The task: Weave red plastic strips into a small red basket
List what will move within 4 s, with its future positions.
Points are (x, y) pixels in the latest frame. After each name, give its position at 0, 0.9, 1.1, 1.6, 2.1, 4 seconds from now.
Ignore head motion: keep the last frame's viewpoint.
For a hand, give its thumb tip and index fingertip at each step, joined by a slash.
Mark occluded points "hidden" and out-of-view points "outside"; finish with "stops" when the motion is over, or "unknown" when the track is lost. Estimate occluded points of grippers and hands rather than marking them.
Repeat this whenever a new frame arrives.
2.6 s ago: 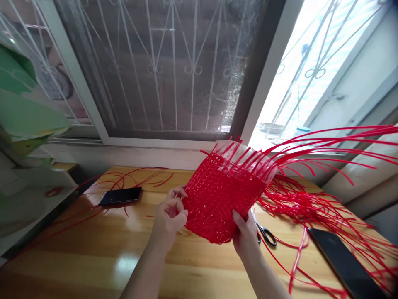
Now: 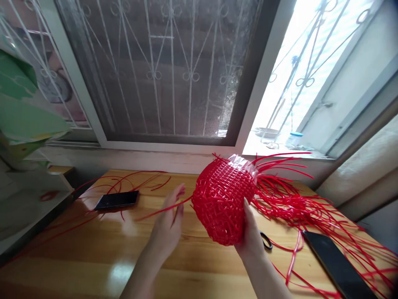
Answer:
red woven plastic basket: (224, 199) (210, 215) (209, 214) (219, 210) (219, 208) (221, 206)
left hand: (184, 204)/(187, 189) (184, 221)/(182, 194) (188, 203)/(190, 188) (210, 253)/(225, 244) (207, 221)/(195, 238) (199, 206)/(198, 203)
right hand: (243, 198)/(232, 192) (225, 200)/(217, 204) (224, 201)/(215, 202) (235, 198)/(221, 201) (236, 198)/(222, 198) (237, 197)/(228, 191)

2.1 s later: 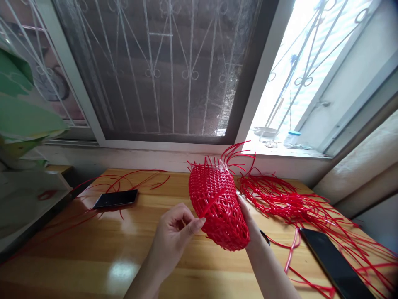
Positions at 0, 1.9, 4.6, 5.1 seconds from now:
left hand: (206, 218)/(194, 235) (198, 204)/(197, 201) unknown
right hand: (235, 196)/(221, 197) (236, 195)/(227, 190) unknown

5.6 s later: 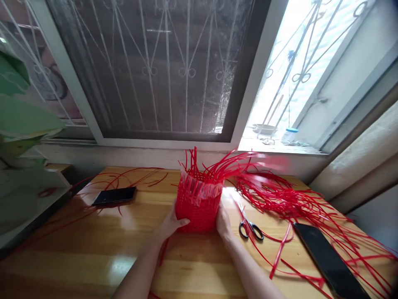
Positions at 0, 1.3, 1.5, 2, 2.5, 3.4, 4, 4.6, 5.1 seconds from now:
red woven plastic basket: (199, 203) (176, 185) (175, 186) (192, 198) (200, 204) (183, 200) (199, 226) (204, 239) (197, 247)
left hand: (189, 219)/(187, 196) (164, 191)/(181, 184) (164, 190)/(181, 185) (195, 216)/(206, 207) (191, 239)/(200, 254) (173, 191)/(161, 178) (212, 238)/(191, 184) (209, 260)/(196, 198) (206, 245)/(188, 194)
right hand: (215, 197)/(207, 200) (193, 209)/(191, 219) (196, 208)/(192, 216) (213, 193)/(209, 198) (221, 189)/(217, 191) outside (234, 190)/(227, 190) (213, 169)/(224, 150) (195, 184)/(189, 175)

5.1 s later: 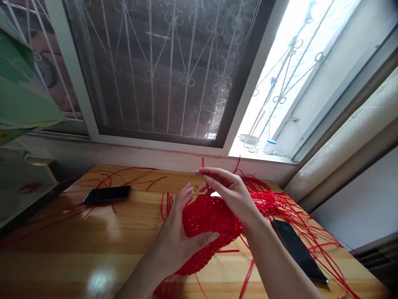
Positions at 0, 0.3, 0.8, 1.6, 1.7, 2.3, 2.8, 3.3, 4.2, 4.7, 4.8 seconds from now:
red woven plastic basket: (205, 231) (204, 237) (207, 236) (196, 242) (195, 240) (207, 234) (205, 234) (204, 234) (199, 217) (204, 220) (202, 220)
left hand: (211, 230)/(192, 189) (206, 224)/(200, 196) (215, 230)/(205, 204) (204, 215)/(201, 193) (210, 235)/(202, 193) (224, 240)/(206, 208) (218, 230)/(206, 201) (212, 226)/(203, 205) (200, 207)/(187, 198) (205, 213)/(198, 206) (202, 217)/(199, 207)
right hand: (204, 178)/(198, 171) (198, 189)/(192, 177) (211, 185)/(201, 183) (199, 198)/(198, 199) (199, 199)/(196, 200) (189, 201)/(183, 207) (207, 212)/(206, 221) (181, 207)/(177, 212) (214, 209)/(217, 221) (219, 210)/(226, 225) (218, 209)/(226, 221)

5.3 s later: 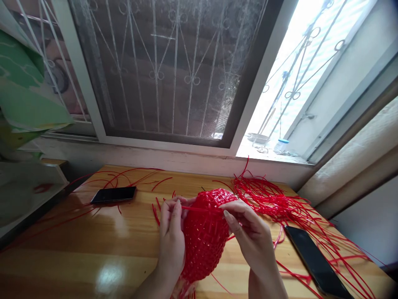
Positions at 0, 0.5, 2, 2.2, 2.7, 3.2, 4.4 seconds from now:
red woven plastic basket: (204, 234) (199, 235) (206, 235) (208, 233) (208, 232) (208, 232) (204, 226)
left hand: (180, 200)/(182, 204) (187, 194)/(187, 196) (199, 201)/(194, 202) (197, 200)/(194, 202) (193, 200)/(192, 200) (196, 213)/(201, 217) (210, 216)/(197, 189)
right hand: (224, 213)/(219, 208) (216, 218)/(212, 216) (215, 211)/(210, 195) (232, 208)/(219, 197) (237, 197)/(232, 189) (213, 218)/(209, 216) (222, 213)/(233, 228)

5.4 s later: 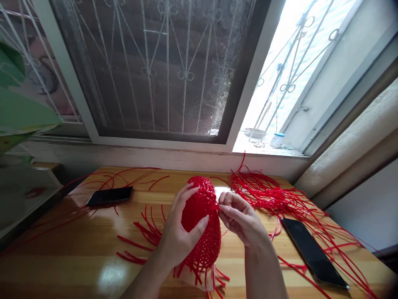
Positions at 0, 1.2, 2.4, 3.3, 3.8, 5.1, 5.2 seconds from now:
red woven plastic basket: (201, 224) (202, 227) (199, 228) (195, 234) stops
left hand: (203, 214)/(199, 190) (195, 213)/(200, 196) (187, 199)/(183, 210) (187, 196)/(180, 187) (187, 197)/(178, 187) (182, 192)/(172, 183) (176, 190)/(167, 180)
right hand: (221, 204)/(229, 213) (224, 212)/(233, 218) (201, 216)/(219, 185) (207, 217)/(200, 190) (205, 206)/(202, 198) (219, 194)/(204, 191) (220, 194)/(204, 191)

